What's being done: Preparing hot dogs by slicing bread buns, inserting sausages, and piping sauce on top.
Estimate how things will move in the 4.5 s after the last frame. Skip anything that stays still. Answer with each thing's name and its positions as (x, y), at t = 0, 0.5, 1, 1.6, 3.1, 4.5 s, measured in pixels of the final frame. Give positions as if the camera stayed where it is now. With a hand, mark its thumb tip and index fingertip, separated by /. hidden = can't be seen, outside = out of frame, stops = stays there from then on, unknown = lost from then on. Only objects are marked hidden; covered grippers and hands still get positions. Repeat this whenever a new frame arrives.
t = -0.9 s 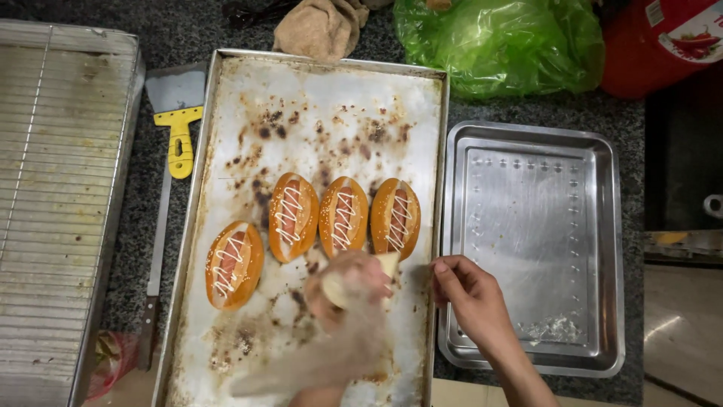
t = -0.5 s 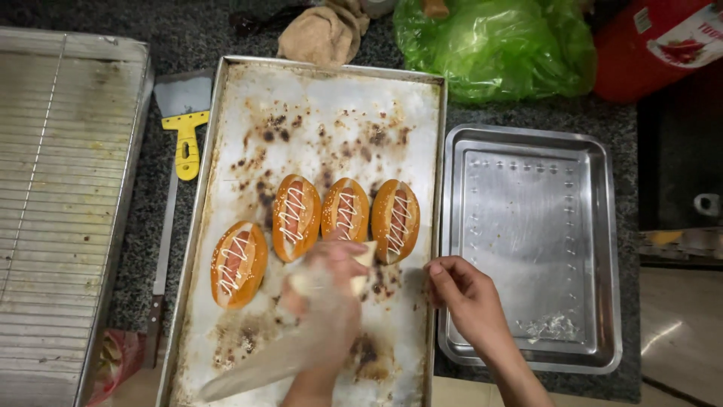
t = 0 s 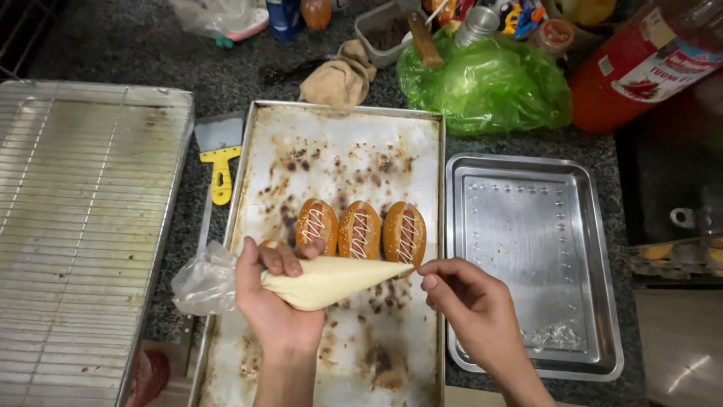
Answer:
piping bag of cream-colored sauce: (314, 282) (298, 289) (259, 268) (219, 88) (254, 54) (254, 54)
left hand: (249, 240)/(275, 272) (239, 242)/(260, 281) (231, 233)/(257, 252) (212, 43)/(228, 65) outside outside
right hand: (427, 278)/(420, 275) (391, 289)/(390, 292) (319, 271)/(320, 287) (430, 268)/(405, 253) (304, 359)/(277, 374) outside

